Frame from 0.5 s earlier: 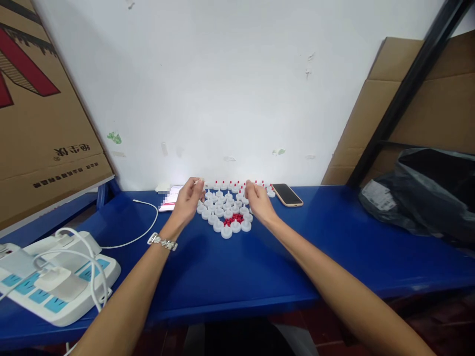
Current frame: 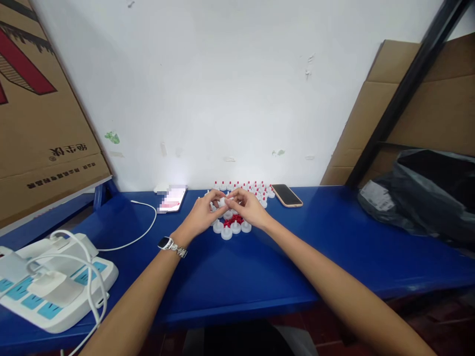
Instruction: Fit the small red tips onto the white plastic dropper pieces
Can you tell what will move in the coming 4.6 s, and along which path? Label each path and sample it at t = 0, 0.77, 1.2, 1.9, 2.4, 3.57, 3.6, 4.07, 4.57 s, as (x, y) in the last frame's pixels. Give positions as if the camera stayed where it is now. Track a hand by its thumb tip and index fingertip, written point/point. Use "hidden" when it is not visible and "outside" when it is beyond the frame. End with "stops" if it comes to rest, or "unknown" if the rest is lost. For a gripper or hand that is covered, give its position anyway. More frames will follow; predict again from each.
white plastic dropper piece: hidden hidden hidden hidden (226, 196) (232, 188) (232, 188) hidden hidden
left hand: (230, 206)/(226, 199) (228, 206)/(225, 205) (225, 205)/(224, 206) (217, 198)/(217, 193) (231, 201)/(229, 188) (221, 201)/(219, 195) (220, 201)/(218, 196) (217, 200)/(217, 202) (212, 198)/(211, 199)
right hand: (226, 200)/(228, 200) (234, 190)/(232, 192) (226, 192)/(226, 194) (224, 180)/(224, 181) (233, 188)/(235, 203) (229, 184)/(227, 185) (229, 183)/(227, 184) (220, 186)/(222, 186) (218, 181)/(219, 181)

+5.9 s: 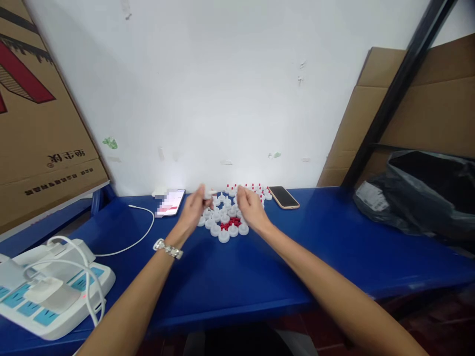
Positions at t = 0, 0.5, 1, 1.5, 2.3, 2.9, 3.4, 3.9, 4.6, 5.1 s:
white plastic dropper piece: (209, 196) (223, 204) hidden hidden hidden hidden hidden hidden hidden hidden
white plastic dropper piece: hidden hidden hidden hidden (248, 208) (250, 204) (254, 216) (251, 204) hidden hidden
small red tip: hidden (229, 199) (228, 185) hidden hidden hidden hidden hidden hidden hidden
left hand: (207, 188)/(214, 200) (229, 208)/(226, 201) (224, 208)/(223, 205) (225, 208)/(224, 206) (246, 205)/(241, 208) (229, 199)/(227, 207) (237, 211)/(237, 212) (244, 201)/(242, 206) (242, 206)/(238, 211) (227, 190)/(224, 205)
right hand: (238, 187)/(242, 203) (229, 204)/(229, 202) (233, 189)/(231, 191) (240, 192)/(240, 192) (246, 209)/(242, 206) (251, 203)/(250, 202) (254, 215)/(253, 212) (251, 201)/(252, 202) (243, 209)/(242, 207) (250, 203)/(248, 203)

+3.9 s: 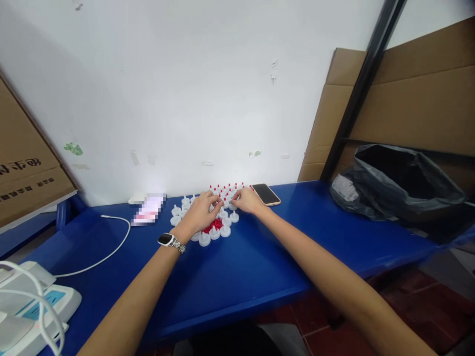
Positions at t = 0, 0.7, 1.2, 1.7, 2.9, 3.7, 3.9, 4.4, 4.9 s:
white plastic dropper piece: hidden hidden hidden hidden (223, 206) (231, 199) (236, 197) (227, 199) hidden
left hand: (222, 203)/(222, 208) (220, 209)/(217, 215) (203, 194)/(201, 209) (216, 218)/(216, 219) (218, 207)/(214, 211) (203, 194)/(205, 208) (212, 205)/(211, 214) (213, 211)/(214, 216) (212, 211)/(212, 218)
right hand: (232, 202)/(234, 203) (221, 213)/(221, 210) (227, 206)/(226, 206) (232, 204)/(232, 203) (221, 207)/(218, 205) (230, 201)/(226, 200) (236, 197)/(234, 195) (227, 198)/(226, 198) (218, 197)/(222, 196)

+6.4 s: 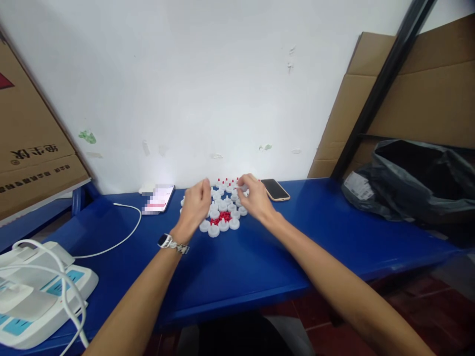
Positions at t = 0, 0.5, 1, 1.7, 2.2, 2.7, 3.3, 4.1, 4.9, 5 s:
white plastic dropper piece: (243, 188) (234, 196) hidden hidden hidden hidden hidden hidden hidden hidden
white plastic dropper piece: hidden hidden hidden (232, 194) (231, 198) (241, 188) hidden hidden hidden hidden
white plastic dropper piece: hidden hidden hidden hidden hidden hidden hidden hidden (231, 195) (241, 189)
left hand: (211, 183)/(211, 199) (221, 206)/(224, 210) (221, 206)/(221, 212) (223, 195)/(219, 206) (224, 194)/(223, 204) (224, 205)/(226, 210) (220, 205)/(223, 210) (217, 199)/(219, 203) (216, 188)/(216, 200) (213, 186)/(213, 200)
right hand: (239, 190)/(236, 190) (233, 187)/(231, 187) (227, 183)/(229, 183) (229, 194)/(228, 191) (232, 200)/(228, 196) (239, 187)/(238, 185) (231, 186)/(230, 188) (225, 179)/(224, 178) (233, 195)/(230, 194) (237, 192)/(236, 191)

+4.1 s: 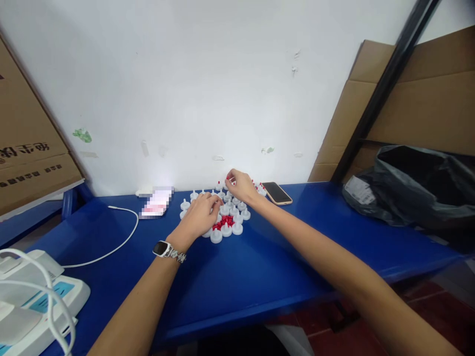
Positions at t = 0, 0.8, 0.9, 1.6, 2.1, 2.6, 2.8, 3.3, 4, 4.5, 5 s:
white plastic dropper piece: hidden (235, 199) (246, 192) hidden hidden hidden hidden hidden hidden hidden hidden
white plastic dropper piece: hidden hidden hidden hidden hidden hidden hidden (231, 200) (235, 201) (251, 205) (249, 222)
left hand: (221, 202)/(222, 206) (220, 191)/(220, 203) (217, 189)/(216, 204) (227, 210)/(225, 218) (221, 207)/(220, 215) (222, 201)/(218, 209) (229, 202)/(222, 207) (226, 195)/(228, 204) (229, 192)/(229, 209) (226, 209)/(224, 214) (222, 215)/(223, 215)
right hand: (228, 181)/(226, 181) (237, 199)/(234, 198) (242, 195)/(240, 194) (227, 181)/(226, 183) (220, 183)/(224, 181) (224, 185)/(222, 184) (229, 206)/(225, 202) (231, 202)/(227, 199) (233, 201)/(232, 204) (246, 206)/(249, 205) (247, 221)/(248, 219)

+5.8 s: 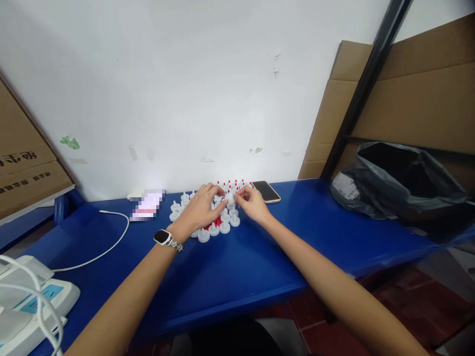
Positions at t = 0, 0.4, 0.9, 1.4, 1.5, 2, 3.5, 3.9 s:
white plastic dropper piece: hidden (209, 197) (197, 195) (204, 201) (204, 187) hidden hidden hidden
white plastic dropper piece: hidden hidden hidden hidden hidden hidden (212, 196) (190, 190)
small red tip: hidden hidden hidden (207, 193) (209, 182) hidden hidden hidden
left hand: (228, 201)/(223, 200) (215, 204)/(214, 193) (201, 196)/(201, 192) (210, 207)/(204, 195) (207, 205)/(200, 191) (206, 208)/(204, 209) (216, 202)/(215, 192) (189, 186)/(196, 194)
right hand: (233, 195)/(236, 198) (212, 186)/(218, 203) (216, 202)/(222, 210) (208, 191)/(209, 193) (208, 183)/(209, 184) (211, 181)/(211, 181) (216, 187)/(222, 203) (221, 188)/(227, 203)

